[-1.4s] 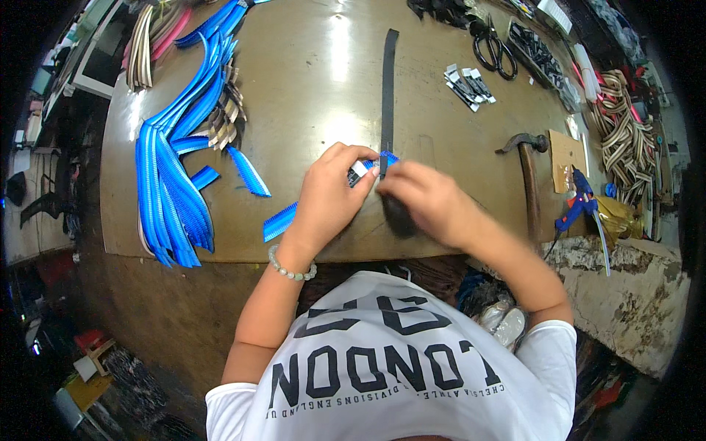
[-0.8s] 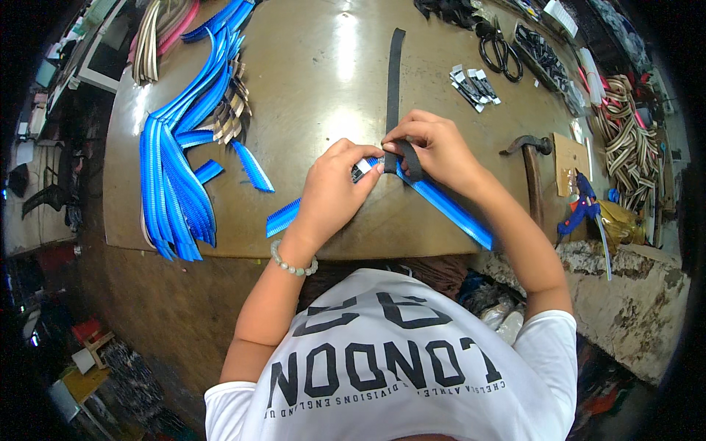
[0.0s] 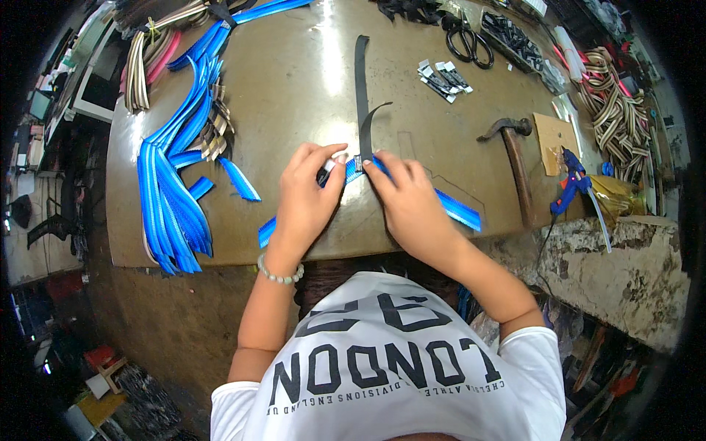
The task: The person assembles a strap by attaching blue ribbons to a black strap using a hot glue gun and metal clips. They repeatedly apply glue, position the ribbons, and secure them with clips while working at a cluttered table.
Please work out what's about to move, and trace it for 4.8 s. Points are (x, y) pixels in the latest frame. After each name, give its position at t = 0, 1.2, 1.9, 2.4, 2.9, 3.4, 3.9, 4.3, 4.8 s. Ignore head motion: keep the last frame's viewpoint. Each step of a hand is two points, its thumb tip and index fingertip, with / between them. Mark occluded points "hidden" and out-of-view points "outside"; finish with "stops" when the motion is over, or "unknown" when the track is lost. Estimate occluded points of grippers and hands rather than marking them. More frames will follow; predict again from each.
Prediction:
blue V-shaped ribbon: (355, 166) (386, 173) (395, 200) (386, 174) (387, 175) (382, 173) (379, 176) (379, 176) (382, 166)
black strap: (365, 138) (377, 150) (391, 160) (369, 180) (382, 188) (381, 189) (380, 197) (383, 192) (385, 185)
blue hot glue gun: (575, 178) (575, 178) (575, 178) (575, 178) (575, 178) (575, 178) (575, 178) (578, 169) (448, 152)
left hand: (341, 164)/(341, 144) (359, 193)/(351, 184) (377, 189)/(369, 184) (362, 178)/(353, 173) (365, 180)/(370, 164) (364, 177)/(370, 160) (365, 177)/(371, 165) (356, 193)/(356, 183) (359, 185)/(361, 174)
right hand: (392, 198)/(379, 166) (520, 169)/(533, 162) (388, 191)/(385, 189) (389, 174)/(372, 152) (393, 200)/(384, 185) (396, 207)/(384, 196) (414, 266)/(402, 254) (572, 174)/(576, 177) (448, 165)/(456, 138)

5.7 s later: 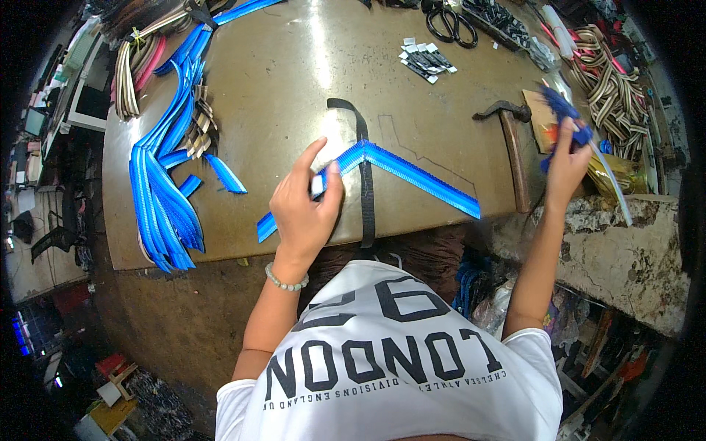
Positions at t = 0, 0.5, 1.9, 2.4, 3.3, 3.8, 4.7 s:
black strap: (366, 171) (366, 171) (366, 171) (366, 171) (363, 172) (366, 171) (368, 144)
small white and black label: (318, 185) hidden (374, 194) (372, 194) (362, 153) (362, 150) (380, 158)
blue hot glue gun: (566, 121) (574, 144) stops
left hand: (330, 171)/(324, 143) (386, 203)/(391, 162) (359, 185)/(362, 175) (364, 196)/(364, 196) (350, 152)/(337, 145) (353, 167)/(350, 157) (360, 163)/(352, 146)
right hand: (560, 124)/(557, 130) (391, 204)/(383, 192) (387, 194)/(379, 193) (382, 196)/(378, 193) (367, 156)/(382, 163) (368, 156)/(383, 162) (369, 121)/(360, 115)

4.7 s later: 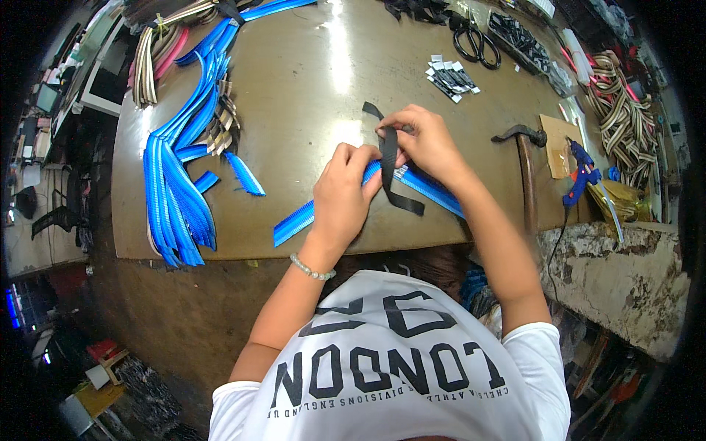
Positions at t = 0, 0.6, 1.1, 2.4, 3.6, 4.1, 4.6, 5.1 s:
blue V-shaped ribbon: (378, 168) (394, 169) (372, 173) outside hidden hidden hidden hidden
black strap: (388, 157) (391, 131) (389, 130) (310, 10) hidden hidden hidden hidden
wooden-handled hammer: (528, 171) (528, 161) (414, 186) (531, 167) (519, 168) stops
black strap: hidden hidden hidden hidden hidden (362, 175) (366, 147) (376, 153)
left hand: (380, 175)/(374, 158) (383, 172)/(384, 154) (365, 162)/(356, 150) outside (422, 23)/(409, 13) (348, 163)/(339, 150) (348, 173)/(344, 173) (375, 232)/(369, 232)
right hand: (391, 134)/(382, 127) (523, 171)/(520, 180) (416, 189)/(435, 190) (530, 175)/(534, 178) (515, 177)/(528, 177) (364, 198)/(354, 184) (382, 116)/(381, 113) (367, 68)/(375, 66)

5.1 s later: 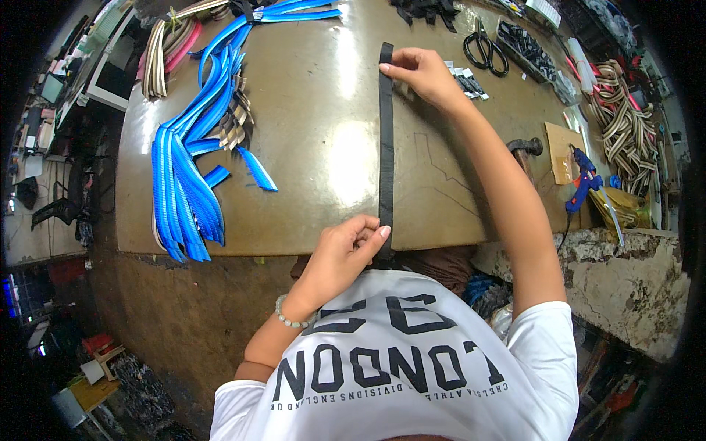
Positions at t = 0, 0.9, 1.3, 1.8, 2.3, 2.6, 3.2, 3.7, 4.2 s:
blue hot glue gun: (586, 178) (586, 178) (586, 178) (586, 178) (586, 178) (586, 178) (586, 178) (590, 166) (447, 150)
black strap: (386, 154) (388, 150) (372, 185) (373, 140) (382, 128) (383, 129) (392, 140) stops
left hand: (385, 232)/(378, 232) (391, 248)/(389, 230) (336, 132)/(330, 97) (342, 213)/(338, 215) (388, 234)/(377, 222) (387, 234)/(389, 201) (392, 233)/(393, 180) (392, 235)/(393, 182) (394, 239)/(395, 185)
right hand: (380, 71)/(387, 70) (376, 57)/(385, 53) (354, 117)/(344, 116) (400, 66)/(402, 55) (362, 47)/(375, 35) (364, 41)/(380, 32) (564, 207)/(561, 207) (577, 156)/(578, 162) (447, 165)/(465, 150)

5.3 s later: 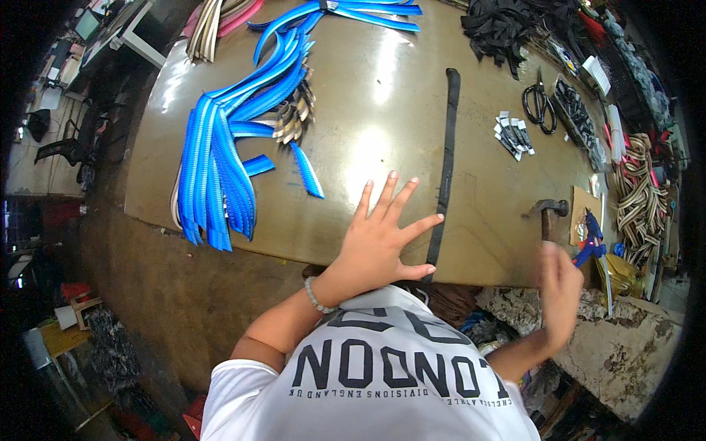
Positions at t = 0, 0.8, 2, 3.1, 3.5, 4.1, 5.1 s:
blue V-shaped ribbon: hidden (208, 163) (439, 187) (446, 187) stops
black scissors: (539, 103) (539, 103) (539, 103) (529, 94) (569, 206) (466, 267) (567, 215)
left hand: (428, 269)/(439, 218) (430, 267)/(439, 216) (435, 293)/(444, 270) (427, 206)/(423, 200) (425, 201)/(423, 190) (422, 199)/(417, 190) (306, 153)/(305, 154)
right hand: (543, 254)/(538, 262) (262, 142)/(239, 116) (446, 200)/(447, 184) (524, 94)/(535, 104) (577, 206)/(539, 191) (483, 257)/(444, 297) (558, 217)/(555, 211)

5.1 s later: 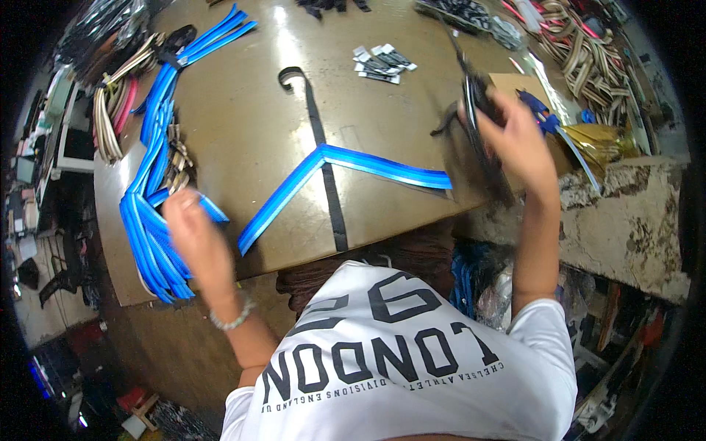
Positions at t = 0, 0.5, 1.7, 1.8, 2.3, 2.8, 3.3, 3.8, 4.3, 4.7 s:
blue hot glue gun: (543, 116) (543, 116) (354, 116) (355, 117) (425, 127) (537, 127) stops
black scissors: (474, 105) (452, 44) stops
bunch of small black clips: hidden hidden hidden hidden hidden hidden hidden outside (424, 96) (422, 97)
left hand: (188, 196)/(195, 196) (139, 303)/(136, 307) (317, 191)/(307, 190) (318, 191)/(308, 190) (307, 191)/(300, 188) (308, 207)/(298, 210) (285, 199)/(292, 218) (286, 197)/(290, 211) (291, 193)/(293, 207) (294, 193)/(297, 205)
right hand: (461, 113)/(463, 110) (461, 36)/(480, 46) (359, 131)/(380, 107) (362, 133)/(383, 109) (453, 139)/(451, 136) (508, 82)/(512, 96) (468, 1)/outside outside (441, 85)/(437, 79) (436, 95)/(434, 88)

